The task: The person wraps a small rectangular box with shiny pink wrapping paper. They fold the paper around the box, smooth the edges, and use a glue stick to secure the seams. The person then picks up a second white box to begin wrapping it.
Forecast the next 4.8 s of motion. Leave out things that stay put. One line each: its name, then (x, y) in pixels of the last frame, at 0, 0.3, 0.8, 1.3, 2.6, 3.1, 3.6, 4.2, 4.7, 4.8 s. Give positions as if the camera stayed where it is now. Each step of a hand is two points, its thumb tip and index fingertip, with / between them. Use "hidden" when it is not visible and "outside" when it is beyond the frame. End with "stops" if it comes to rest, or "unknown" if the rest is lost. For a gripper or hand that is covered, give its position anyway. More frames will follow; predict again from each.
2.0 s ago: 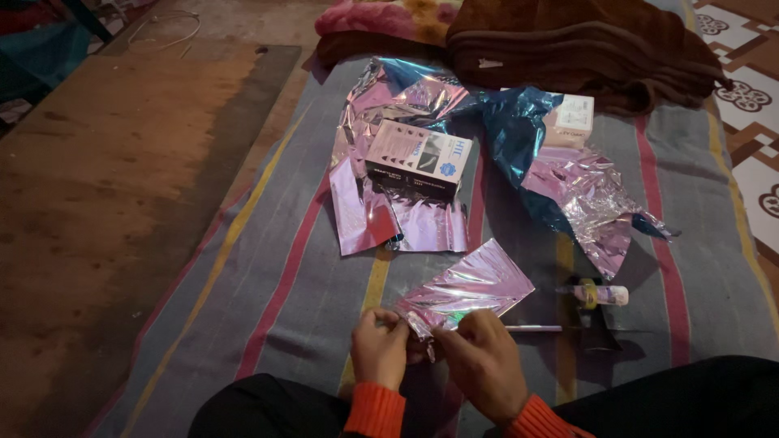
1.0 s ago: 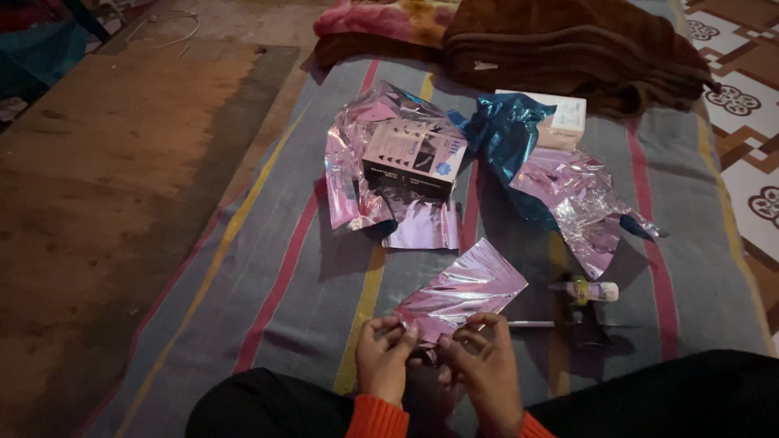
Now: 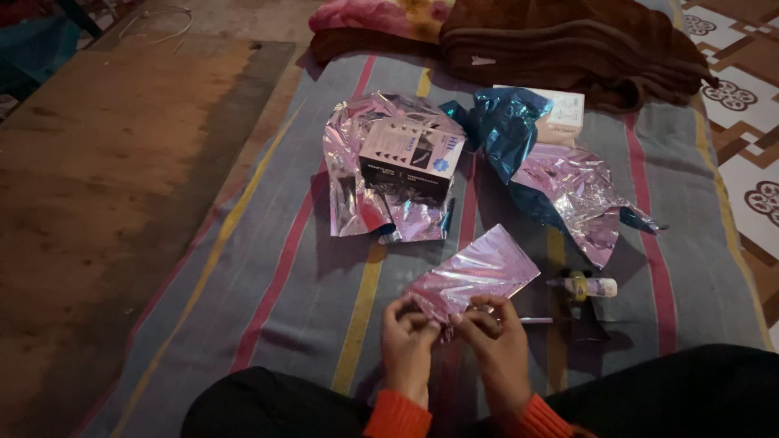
box wrapped in shiny pink paper: (472, 277) (480, 272) (482, 268) (483, 273) (483, 277) (486, 278) (484, 280) (486, 282) stops
left hand: (435, 324)/(414, 297) (437, 311)/(420, 281) (432, 312)/(433, 320) (442, 303)/(458, 315) (433, 300)/(452, 306) (445, 297)/(451, 307) (446, 304)/(446, 310) (436, 305)/(431, 304) (434, 307)/(432, 301) (429, 302)/(433, 301)
right hand: (458, 319)/(472, 300) (466, 305)/(477, 283) (465, 310)/(476, 286) (473, 313)/(494, 294) (472, 329)/(501, 303) (473, 327)/(505, 297) (471, 332)/(503, 304) (468, 340)/(512, 319) (469, 343)/(507, 322) (469, 343)/(504, 325)

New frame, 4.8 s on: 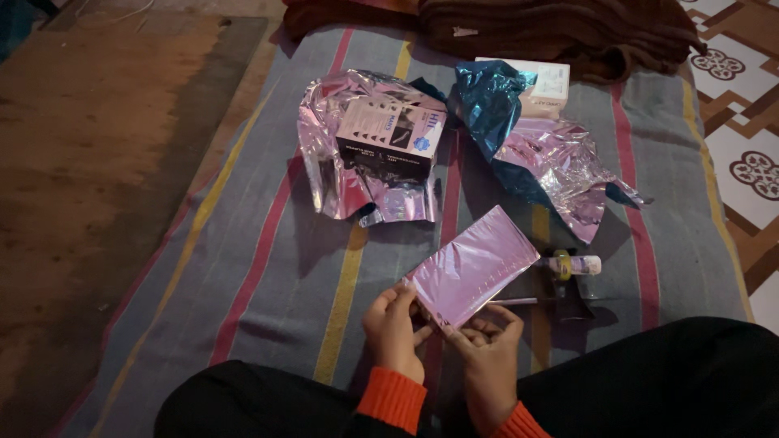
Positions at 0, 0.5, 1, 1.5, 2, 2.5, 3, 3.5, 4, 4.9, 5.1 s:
box wrapped in shiny pink paper: (472, 266) (474, 267) (469, 269) (469, 267) (468, 270) (469, 272) (464, 272) (450, 263) (452, 259) stops
left hand: (409, 288)/(413, 286) (412, 279)/(409, 289) (436, 316)/(430, 326) (437, 315)/(432, 327) (419, 299)/(418, 307) (415, 295)/(421, 306) (402, 301)/(411, 309) (404, 298)/(410, 307) stops
right hand: (451, 327)/(486, 307) (448, 329)/(481, 312) (448, 333)/(483, 314) (450, 328)/(483, 313) (447, 331)/(479, 310) (444, 333)/(479, 311) (441, 331)/(470, 310) (444, 339)/(460, 321) (450, 320)/(454, 315) stops

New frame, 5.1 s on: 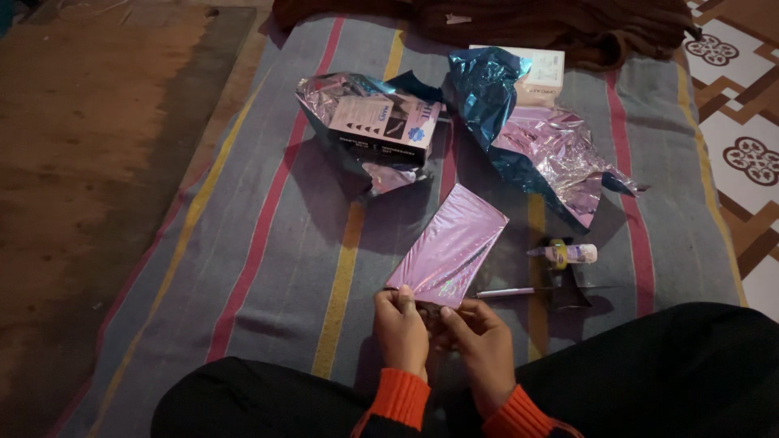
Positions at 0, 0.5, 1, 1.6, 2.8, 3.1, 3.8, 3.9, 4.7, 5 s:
box wrapped in shiny pink paper: (448, 248) (452, 250) (460, 257) (462, 258) (464, 269) (463, 273) (457, 273) (457, 273) (466, 267) (470, 261)
left hand: (403, 288)/(409, 299) (403, 281)/(407, 290) (399, 283)/(407, 289) (399, 285)/(408, 289) (415, 301)/(413, 311) (395, 287)/(405, 311) (412, 297)/(398, 310) (414, 297)/(405, 312) (429, 297)/(403, 293) (450, 311)/(409, 286)
right hand: (448, 311)/(444, 307) (447, 312)/(443, 309) (444, 318)/(443, 322) (448, 315)/(462, 314) (439, 327)/(449, 312) (436, 328)/(449, 315) (429, 335)/(438, 333) (427, 331)/(433, 330) (439, 330)/(451, 295) (445, 325)/(453, 290)

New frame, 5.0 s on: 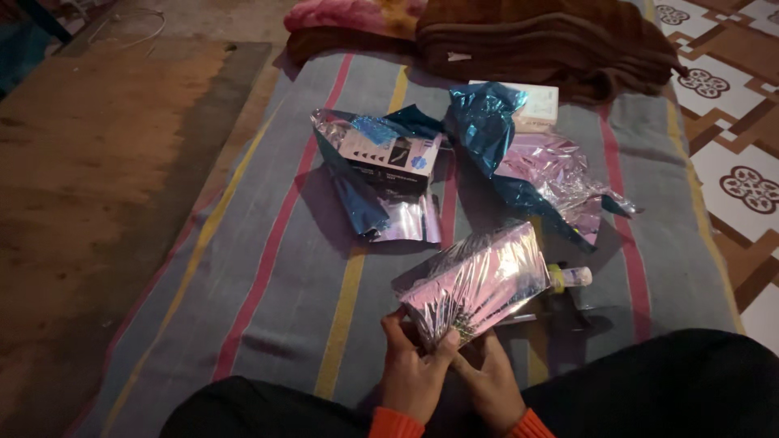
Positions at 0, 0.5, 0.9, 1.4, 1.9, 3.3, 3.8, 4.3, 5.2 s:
box wrapped in shiny pink paper: (472, 286) (467, 290) (439, 292) (462, 308) (466, 316) (451, 304) (440, 294) (397, 270) (396, 277)
left hand: (453, 334)/(414, 310) (448, 337)/(399, 300) (444, 338)/(397, 282) (457, 352)/(427, 287) (458, 363)/(434, 291) (438, 349)/(416, 263) (393, 292)/(389, 292) (359, 296)/(349, 309) (568, 294)/(563, 261)
right hand: (449, 349)/(457, 314) (448, 345)/(438, 330) (494, 317)/(487, 316) (509, 300)/(504, 297) (513, 297)/(504, 293) (483, 342)/(494, 280) (520, 293)/(534, 241) (652, 268)/(648, 269) (622, 305)/(612, 298)

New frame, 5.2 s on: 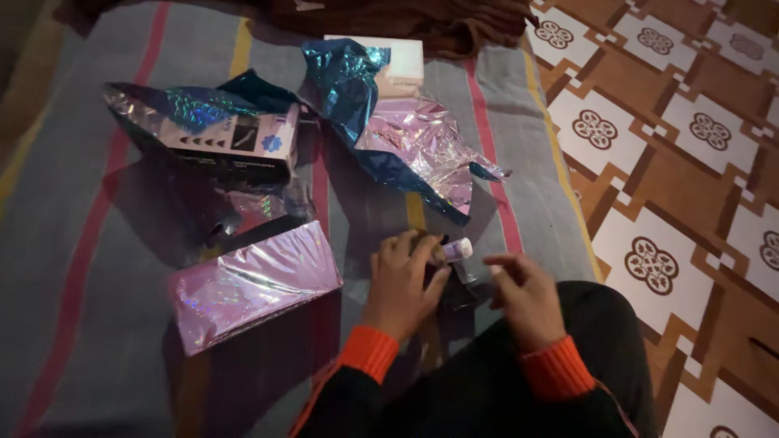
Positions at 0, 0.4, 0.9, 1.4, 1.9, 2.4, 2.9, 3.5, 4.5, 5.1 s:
black tape dispenser with glue bottle through its tape roll: (448, 266) (440, 260) (433, 258) (434, 260) (435, 262) (432, 271) (416, 281) (426, 273) stops
left hand: (445, 275)/(437, 240) (431, 256)/(433, 239) (429, 251)/(428, 241) (428, 249)/(428, 242) (430, 267)/(426, 237) (443, 321)/(423, 243) (436, 322)/(395, 247) (425, 289)/(431, 278) (424, 294)/(425, 287) (426, 291)/(422, 285)
right hand: (495, 272)/(486, 266) (474, 278)/(468, 271) (443, 286)/(449, 273) (436, 284)/(449, 271) (451, 283)/(449, 280) (456, 288)/(453, 297) (446, 294)/(448, 313) (438, 301)/(444, 318) stops

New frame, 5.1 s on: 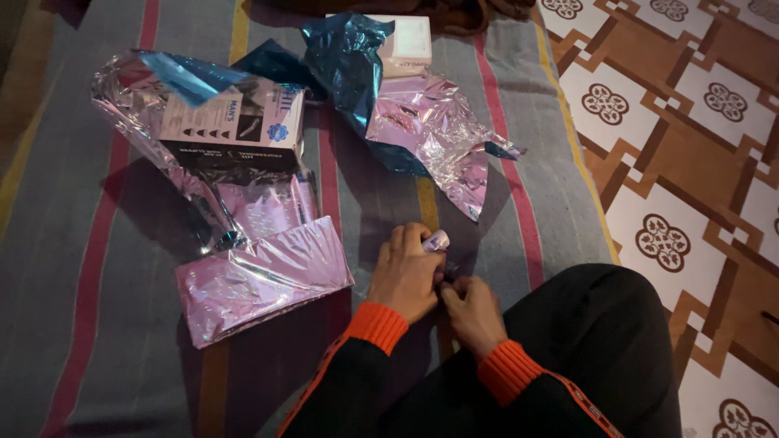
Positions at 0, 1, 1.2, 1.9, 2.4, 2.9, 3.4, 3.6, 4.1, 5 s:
box wrapped in shiny pink paper: (264, 280) (264, 280) (264, 280) (264, 280) (267, 274) (272, 268) stops
left hand: (437, 277)/(433, 271) (445, 285)/(448, 274) (447, 287)/(449, 274) (430, 287)/(414, 239) (150, 325)/(171, 342) (204, 315)/(205, 320) (212, 320)/(203, 327) (212, 324)/(206, 327) (210, 330)/(208, 328) (208, 334)/(201, 331)
right hand: (443, 286)/(453, 299) (472, 275)/(461, 293) (472, 274)/(458, 292) (479, 270)/(478, 286) (368, 326)/(382, 253) (303, 352)/(299, 285) (259, 347)/(241, 284) (259, 352)/(250, 270) (258, 344)/(259, 261) (263, 327)/(269, 266)

